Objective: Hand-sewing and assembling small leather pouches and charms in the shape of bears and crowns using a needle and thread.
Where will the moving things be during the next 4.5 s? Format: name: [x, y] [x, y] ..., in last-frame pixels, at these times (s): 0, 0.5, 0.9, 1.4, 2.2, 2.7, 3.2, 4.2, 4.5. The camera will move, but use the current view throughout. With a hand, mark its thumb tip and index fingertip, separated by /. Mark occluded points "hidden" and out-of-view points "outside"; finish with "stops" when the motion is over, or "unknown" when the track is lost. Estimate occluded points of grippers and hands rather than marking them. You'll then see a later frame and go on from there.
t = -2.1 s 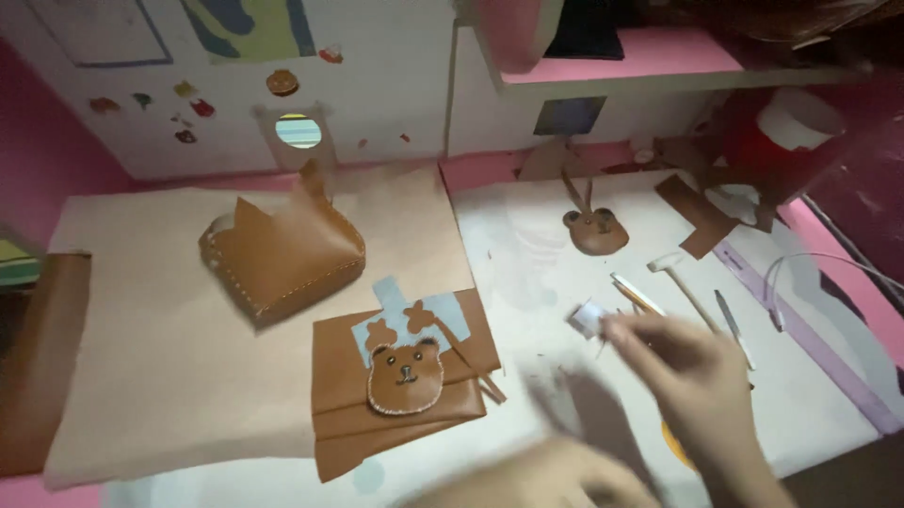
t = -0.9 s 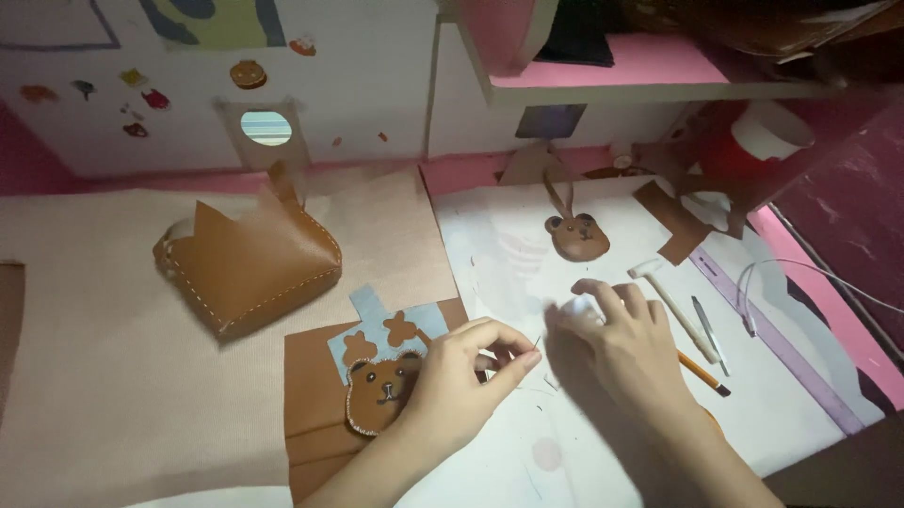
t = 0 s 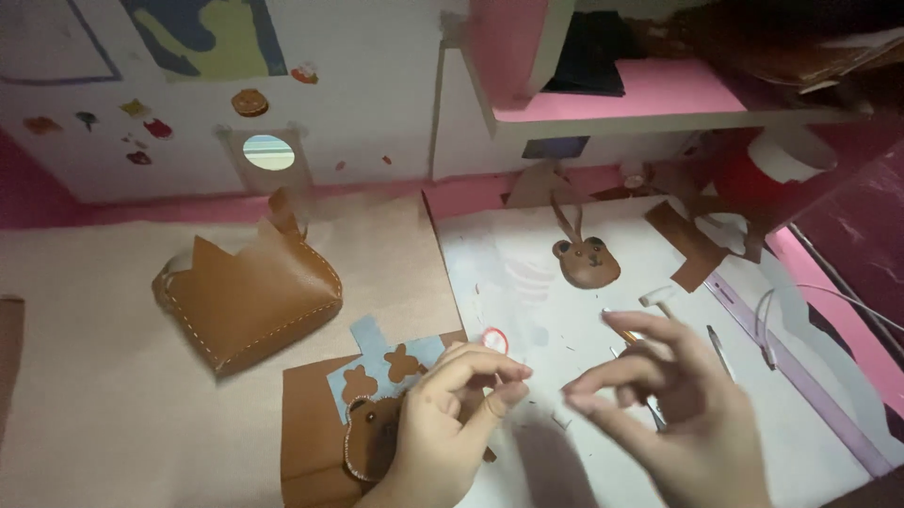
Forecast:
sewing needle: [524, 375] [540, 395] [541, 387] [533, 376] [538, 389] [541, 393] stops
left hand: [520, 382]/[524, 380] [538, 403]/[553, 399] [543, 403]/[539, 412] [535, 394]/[536, 404] [541, 406]/[548, 403] stops
right hand: [569, 405]/[605, 323] [556, 419]/[583, 342] [555, 426]/[564, 363] [542, 417]/[543, 401] [553, 398]/[549, 401] [545, 396]/[539, 404] [546, 392]/[541, 399] [545, 389]/[540, 400] [554, 392]/[549, 404]

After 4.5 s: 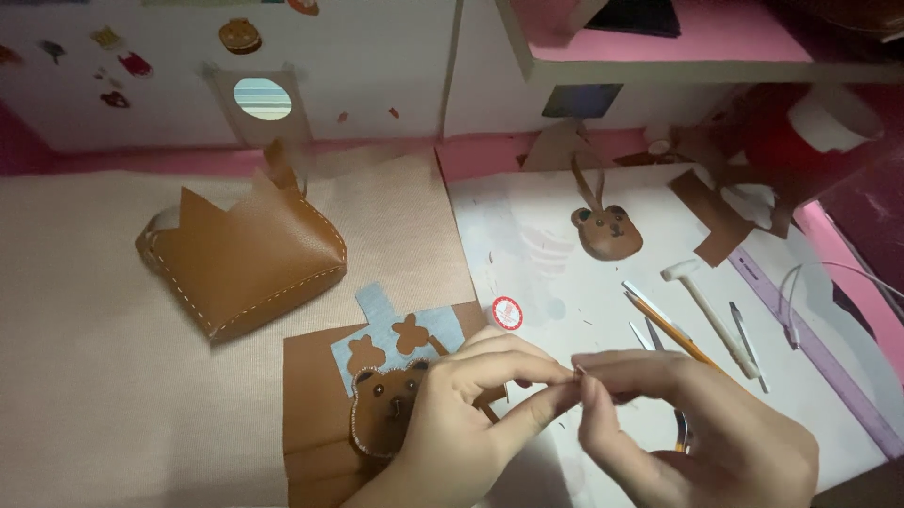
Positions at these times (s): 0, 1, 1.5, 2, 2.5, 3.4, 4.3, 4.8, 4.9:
right hand: [590, 372]/[583, 386] [587, 382]/[582, 399] [593, 372]/[582, 403] [587, 374]/[580, 399] [597, 374]/[585, 391] [594, 378]/[589, 395] [593, 382]/[587, 403] stops

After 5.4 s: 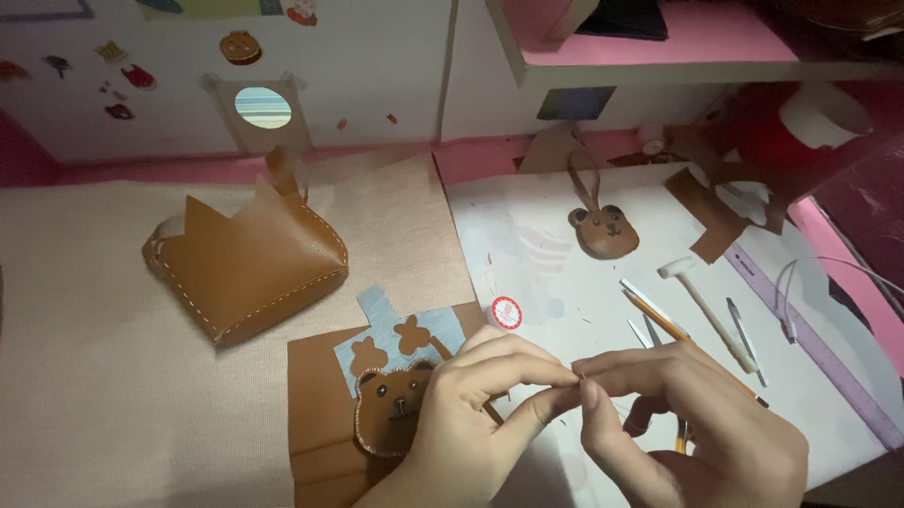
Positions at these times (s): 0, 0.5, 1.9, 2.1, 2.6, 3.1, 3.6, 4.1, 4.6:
right hand: [589, 373]/[584, 402] [590, 376]/[584, 404] [587, 396]/[590, 411] [585, 394]/[590, 414] [596, 384]/[606, 399] [585, 380]/[585, 402] [584, 380]/[585, 405] [583, 375]/[583, 409] [597, 375]/[586, 397]

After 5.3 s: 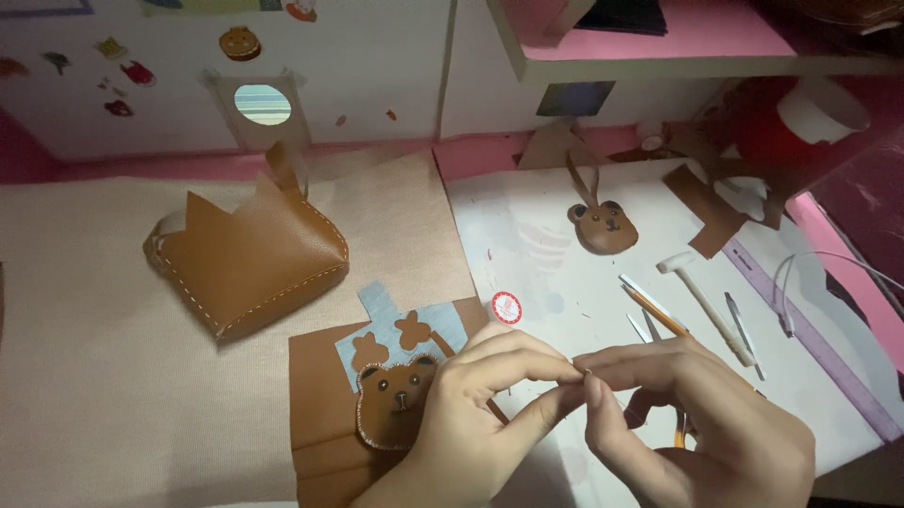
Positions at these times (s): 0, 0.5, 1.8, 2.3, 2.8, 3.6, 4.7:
sewing needle: [583, 373] [562, 357] [573, 367] [576, 372] stops
left hand: [582, 388]/[586, 380] [566, 369]/[569, 371] [575, 383]/[579, 375] [573, 382]/[577, 378] [577, 384]/[579, 379] [576, 383]/[578, 376] [581, 386]/[582, 382]

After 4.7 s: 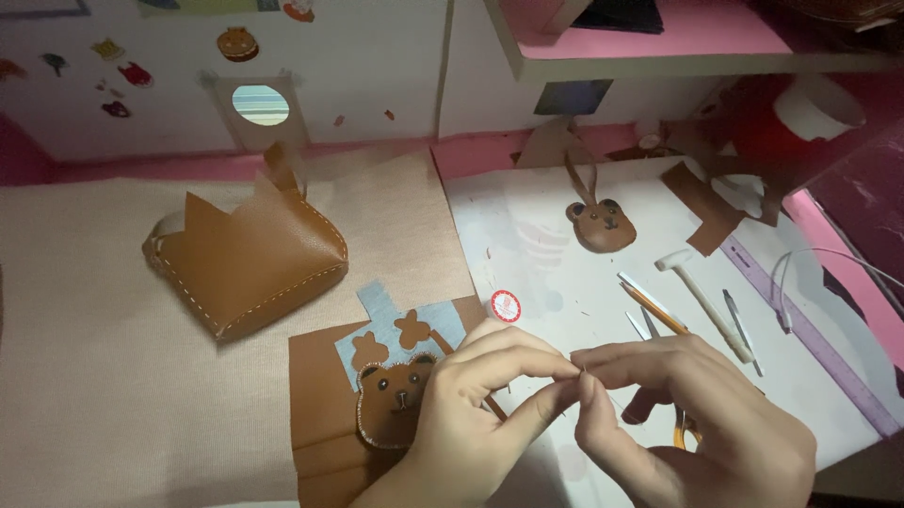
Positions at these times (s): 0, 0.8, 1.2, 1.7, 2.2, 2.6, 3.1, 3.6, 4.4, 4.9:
sewing needle: [581, 371] [555, 338] [558, 339] [571, 360] [577, 369] stops
left hand: [579, 383]/[579, 379] [564, 342]/[566, 349] [570, 345]/[572, 345] [576, 370]/[577, 364] [581, 382]/[578, 366] [581, 380]/[578, 371] [586, 386]/[577, 374] stops
right hand: [587, 364]/[588, 396] [774, 363]/[770, 367] [741, 346]/[742, 335] [613, 407]/[591, 392] [628, 450]/[593, 399] [628, 423]/[586, 393] [611, 405]/[579, 385] [614, 398]/[582, 392] [616, 408]/[574, 384] [614, 408]/[585, 384]

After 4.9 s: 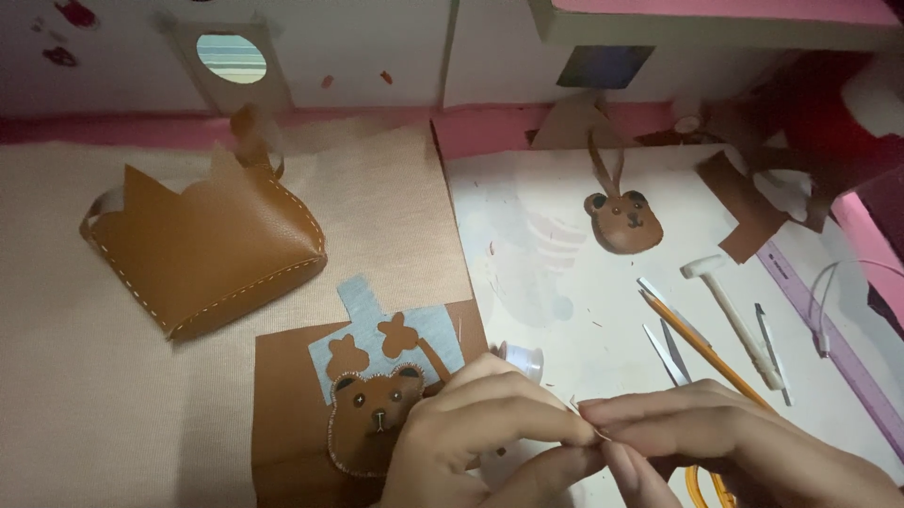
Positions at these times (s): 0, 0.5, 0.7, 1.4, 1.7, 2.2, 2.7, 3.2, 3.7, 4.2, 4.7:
sewing needle: [597, 435] [601, 439] [600, 438] [605, 441] [602, 440] [601, 439] [604, 439] [604, 439] [592, 444] [595, 498] hidden
left hand: [604, 462]/[595, 446] [605, 460]/[598, 444] [607, 459]/[604, 445] [611, 458]/[605, 444] [608, 455]/[604, 442] [607, 456]/[602, 442] [604, 456]/[599, 442] [610, 457]/[598, 444] [611, 464]/[594, 468] [613, 464]/[598, 451] [503, 352]/[511, 370]
right hand: [634, 479]/[599, 446] [641, 481]/[606, 451] [603, 464]/outside [606, 465]/[577, 476] [586, 454]/outside [597, 463]/[546, 475] [587, 459]/[540, 499] [594, 460]/[539, 499] [606, 452]/[596, 465] [594, 441]/[571, 433] [594, 461]/[597, 482]

